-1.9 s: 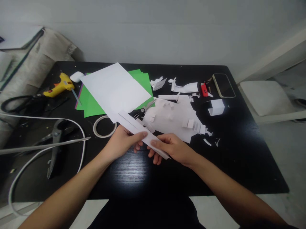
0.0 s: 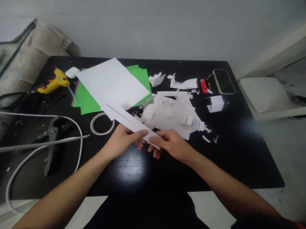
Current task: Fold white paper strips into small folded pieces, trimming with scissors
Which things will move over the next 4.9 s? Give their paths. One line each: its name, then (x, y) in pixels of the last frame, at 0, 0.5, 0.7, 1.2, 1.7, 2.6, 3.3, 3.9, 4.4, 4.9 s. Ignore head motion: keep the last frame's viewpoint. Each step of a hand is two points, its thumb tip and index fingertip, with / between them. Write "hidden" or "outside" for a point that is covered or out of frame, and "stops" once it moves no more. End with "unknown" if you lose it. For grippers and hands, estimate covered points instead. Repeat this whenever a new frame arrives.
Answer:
folded white paper strip: (132, 124) (129, 122) (128, 121) (127, 121) (129, 120) (120, 117) (124, 120) (128, 118) (142, 130) (132, 122)
left hand: (148, 132)/(145, 138) (147, 133)/(144, 138) (147, 132)/(143, 137) (147, 132)/(143, 138) (150, 134)/(147, 141) (144, 128)/(142, 135) (149, 132)/(146, 140) (141, 125)/(137, 135) (148, 133)/(144, 142) (138, 125)/(134, 134)
right hand: (147, 138)/(148, 146) (147, 138)/(149, 146) (147, 139)/(148, 145) (147, 139)/(148, 145) (147, 138)/(148, 144) (149, 135)/(151, 142) (148, 136)/(146, 142) (149, 135)/(148, 139) (148, 137)/(149, 143) (149, 138)/(151, 143)

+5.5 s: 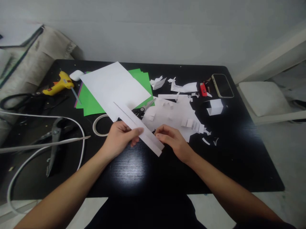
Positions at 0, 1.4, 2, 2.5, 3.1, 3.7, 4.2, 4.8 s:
folded white paper strip: (139, 127) (155, 148) (131, 128) (138, 136) (149, 139) (150, 140) (147, 139) (147, 141)
left hand: (142, 129)/(138, 137) (144, 130)/(140, 136) (116, 109)/(109, 120) (126, 115)/(120, 124) (149, 135)/(146, 140) (137, 122)/(134, 126) (148, 139)/(149, 140) (125, 113)/(123, 117)
right hand: (155, 136)/(157, 138) (149, 144)/(151, 146) (150, 144)/(152, 148) (151, 141)/(152, 143) (147, 145)/(149, 149) (146, 145)/(149, 149) (145, 144)/(148, 150) (145, 146)/(149, 152)

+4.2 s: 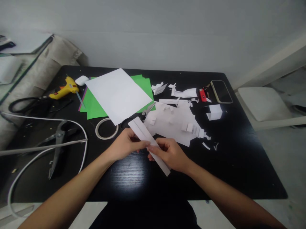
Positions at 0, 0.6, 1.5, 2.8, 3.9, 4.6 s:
folded white paper strip: (149, 142) (148, 145) (156, 150) (148, 162) (146, 159) (139, 159)
left hand: (149, 143)/(150, 144) (127, 117)/(125, 121) (150, 138)/(150, 142) (151, 135)/(148, 149) (151, 131)/(155, 139) (153, 137)/(153, 148)
right hand: (147, 147)/(149, 154) (147, 149)/(150, 156) (156, 138)/(156, 142) (153, 140)/(155, 141) (154, 137)/(157, 139) (152, 145)/(156, 140)

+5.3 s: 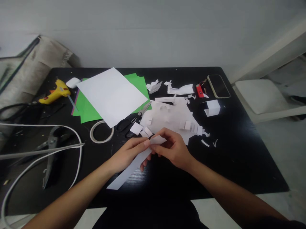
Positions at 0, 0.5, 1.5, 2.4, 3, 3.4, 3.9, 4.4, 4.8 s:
folded white paper strip: (135, 163) (135, 164) (134, 154) (137, 154) (135, 165) (139, 172) (138, 172) (135, 175) (133, 176)
left hand: (151, 141)/(153, 153) (152, 142)/(151, 154) (152, 145)/(148, 151) (154, 149)/(147, 151) (151, 144)/(148, 150) (149, 141)/(150, 147) (148, 140)/(149, 146) (147, 139)/(146, 146) (145, 141)/(145, 148)
right hand: (148, 149)/(154, 143) (148, 151)/(151, 142) (155, 142)/(153, 130) (152, 139)/(152, 133) (152, 138)/(156, 135) (150, 141)/(150, 137) (151, 142)/(152, 139) (150, 145)/(151, 138) (150, 148)/(152, 143)

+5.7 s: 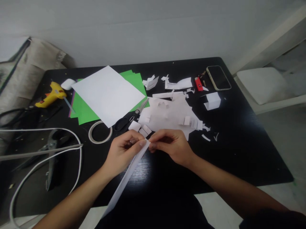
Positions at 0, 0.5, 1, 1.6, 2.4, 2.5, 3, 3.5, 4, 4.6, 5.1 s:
folded white paper strip: (127, 176) (126, 176) (125, 177) (124, 179) (128, 177) (128, 177) (130, 172) (131, 170) (130, 167) (131, 161) (134, 159)
right hand: (148, 146)/(151, 143) (148, 149)/(149, 144) (148, 149)/(149, 144) (148, 150)/(149, 145) (147, 149)/(148, 146) (147, 149)/(148, 145) (146, 148)/(148, 147) (148, 142)/(151, 144) (151, 137)/(153, 142) (151, 134)/(153, 141) (148, 138)/(151, 140)

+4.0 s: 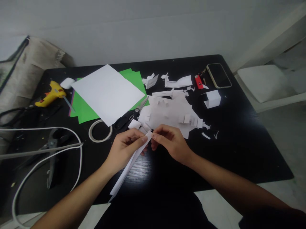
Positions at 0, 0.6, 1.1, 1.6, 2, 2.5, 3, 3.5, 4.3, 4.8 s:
folded white paper strip: (130, 165) (131, 159) (134, 157) (138, 151) (139, 147) (141, 147) (140, 147) (140, 150) (138, 150) (136, 155)
left hand: (148, 137)/(146, 144) (148, 136)/(147, 142) (150, 140)/(149, 144) (148, 141)/(149, 138) (148, 140)/(149, 137) (148, 140)/(149, 138) (146, 136)/(148, 137) (147, 139)/(147, 141) stops
right hand: (151, 135)/(153, 140) (151, 132)/(153, 139) (147, 136)/(150, 138) (147, 137)/(149, 137) (149, 133)/(151, 135) (147, 136)/(149, 135) (148, 135)/(150, 134) (150, 133)/(149, 137) stops

